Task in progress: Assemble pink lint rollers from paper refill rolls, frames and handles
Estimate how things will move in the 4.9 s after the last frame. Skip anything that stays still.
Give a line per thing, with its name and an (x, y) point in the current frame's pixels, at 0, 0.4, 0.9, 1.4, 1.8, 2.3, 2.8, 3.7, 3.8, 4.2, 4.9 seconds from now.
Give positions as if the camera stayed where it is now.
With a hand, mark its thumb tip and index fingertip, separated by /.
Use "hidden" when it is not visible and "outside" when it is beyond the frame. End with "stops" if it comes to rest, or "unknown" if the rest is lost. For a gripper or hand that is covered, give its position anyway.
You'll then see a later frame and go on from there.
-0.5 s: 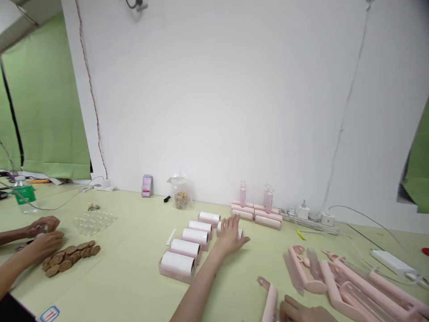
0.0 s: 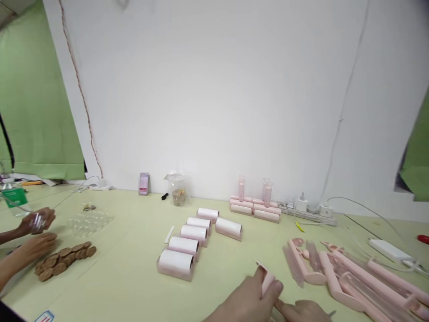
slim metal prying tool: hidden hidden hidden (281, 259) (275, 267) hidden hidden (323, 276) (307, 274) (301, 279) (306, 290)
pink roller frame: (267, 283) (261, 287) (218, 276) (218, 276) (218, 276) (218, 276) (218, 276) (218, 276) (218, 276) (218, 276) (247, 263)
clear tube handle: hidden hidden (253, 271) (243, 290) (254, 301) hidden hidden (262, 271) (256, 264) (263, 292) (286, 281)
pink heart-loop handle cap: hidden hidden (248, 234) (242, 248) (264, 273) (283, 310) (287, 318) (315, 307) (315, 307) hidden hidden
left hand: (277, 282)/(271, 280) (279, 296)/(266, 298) (240, 238)/(256, 259) (253, 265)/(249, 265) (261, 266)/(269, 290) (287, 312)/outside outside (273, 283)/(270, 262) (268, 270)/(260, 254) (263, 261)/(253, 262) (244, 268)/(247, 264)

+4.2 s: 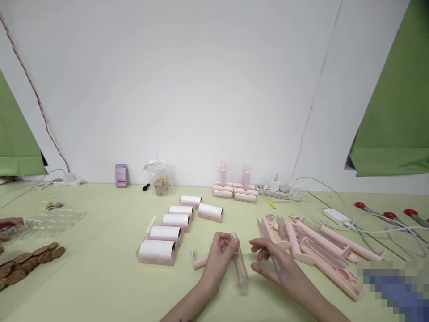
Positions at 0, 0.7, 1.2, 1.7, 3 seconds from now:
slim metal prying tool: (271, 250) (275, 257) (289, 225) (257, 183) (300, 241)
pink roller frame: (202, 262) (223, 243) (263, 224) stops
clear tube handle: (239, 265) (260, 252) (275, 230) hidden hidden
white paper refill roll: hidden hidden hidden (242, 197) (226, 280)
translucent pink roller cover: hidden hidden hidden (242, 199) (241, 245)
pink roller frame: hidden hidden hidden (243, 191) (240, 282)
clear tube handle: hidden hidden hidden (248, 180) (272, 296)
pink heart-loop handle cap: hidden hidden hidden (249, 171) (308, 308)
left hand: (239, 239)/(231, 241) (223, 247)/(227, 243) (273, 232)/(269, 227) (282, 247)/(266, 220) (246, 262)/(241, 254)
right hand: (250, 266)/(248, 247) (269, 261)/(259, 255) (273, 227)/(271, 222) (245, 182)/(249, 184) (294, 242)/(276, 230)

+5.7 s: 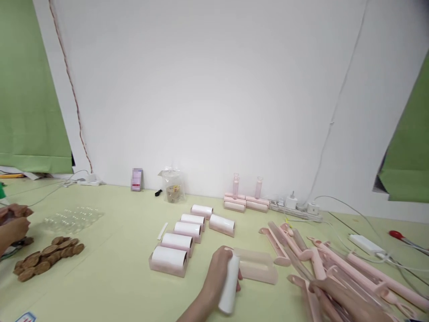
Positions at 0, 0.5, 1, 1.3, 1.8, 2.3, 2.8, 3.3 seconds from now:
slim metal prying tool: hidden (279, 292) (283, 295) (287, 288) (315, 268) (292, 261) (269, 216) (328, 220)
white paper refill roll: (229, 284) (227, 287) (231, 288) (233, 290) (248, 256) (242, 245) (257, 235) (264, 240)
left hand: (228, 247)/(232, 256) (236, 255)/(236, 264) (239, 256)/(239, 266) (242, 254)/(245, 263) (262, 235)/(255, 242) (248, 247)/(244, 232) (269, 242)/(259, 227) (274, 250)/(268, 225)

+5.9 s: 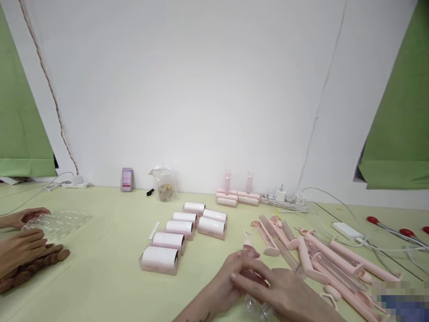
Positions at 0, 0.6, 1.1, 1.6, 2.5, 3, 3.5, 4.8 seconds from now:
slim metal prying tool: hidden (302, 270) (298, 282) (306, 266) (308, 242) (236, 190) (243, 189) (304, 283)
pink roller frame: (250, 261) (253, 262) (255, 262) (255, 262) (262, 260) hidden hidden hidden
clear tube handle: (249, 282) (244, 270) (256, 284) (260, 289) (290, 255) hidden hidden hidden
pink heart-loop handle cap: (248, 243) (252, 250) (270, 281) (319, 292) hidden hidden hidden hidden
white paper refill roll: hidden hidden hidden hidden hidden (226, 201) (229, 200) (235, 285)
translucent pink roller cover: hidden hidden hidden hidden hidden (226, 203) (229, 202) (253, 262)
pink roller frame: hidden hidden hidden hidden hidden (224, 194) (226, 193) (252, 292)
clear tube handle: hidden hidden hidden hidden hidden (227, 183) (242, 183) (276, 310)
left hand: (249, 246)/(255, 254) (257, 269)/(258, 270) (262, 291)/(254, 296) (267, 298)/(258, 291) (277, 294)/(267, 264) (307, 273)/(270, 229) unknown
right hand: (258, 285)/(235, 272) (286, 257)/(274, 261) (279, 265)/(274, 285) (287, 246)/(295, 277) (290, 230)/(285, 236) (229, 188)/(231, 188) (233, 187)/(237, 191) (302, 269)/(284, 267)

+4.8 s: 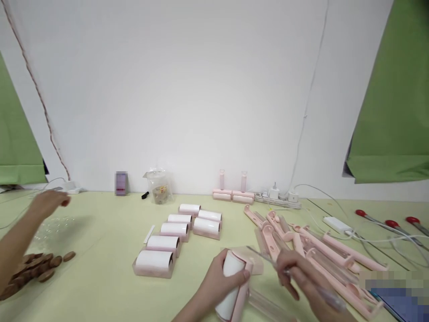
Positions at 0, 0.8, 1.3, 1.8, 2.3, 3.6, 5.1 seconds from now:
slim metal prying tool: (295, 278) (277, 295) (266, 288) (268, 286) (270, 283) (269, 246) (254, 214)
white paper refill roll: (230, 284) (231, 286) (224, 269) (222, 253) (225, 255) (215, 246) (246, 241)
pink roller frame: (243, 291) (243, 294) (247, 284) (274, 295) (273, 301) stops
clear tube handle: (269, 307) (268, 313) hidden hidden hidden (308, 321) (308, 321)
left hand: (247, 271)/(242, 259) (243, 276)/(244, 262) (238, 252)/(228, 247) (233, 253)/(228, 249) (230, 262)/(226, 245) (220, 252)/(216, 236) (258, 239)/(250, 222)
right hand: (292, 265)/(276, 264) (267, 295)/(259, 303) (261, 286)/(251, 283) (291, 298)/(289, 298) (255, 274)/(251, 284) (256, 242)/(262, 250) (245, 214)/(247, 215)

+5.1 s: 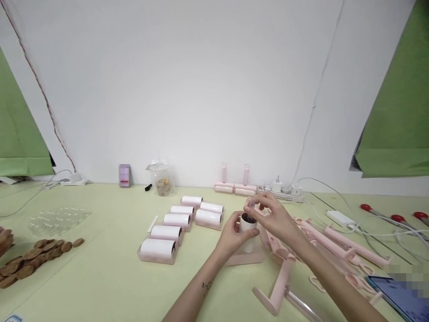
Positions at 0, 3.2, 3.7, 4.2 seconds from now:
white paper refill roll: (247, 232) (205, 227) stops
pink roller frame: (280, 284) (240, 270) (256, 265) hidden
clear tube handle: (303, 306) hidden (268, 285) (237, 270)
left hand: (259, 231)/(251, 214) (256, 271)/(248, 285) (257, 265)/(253, 257) unknown

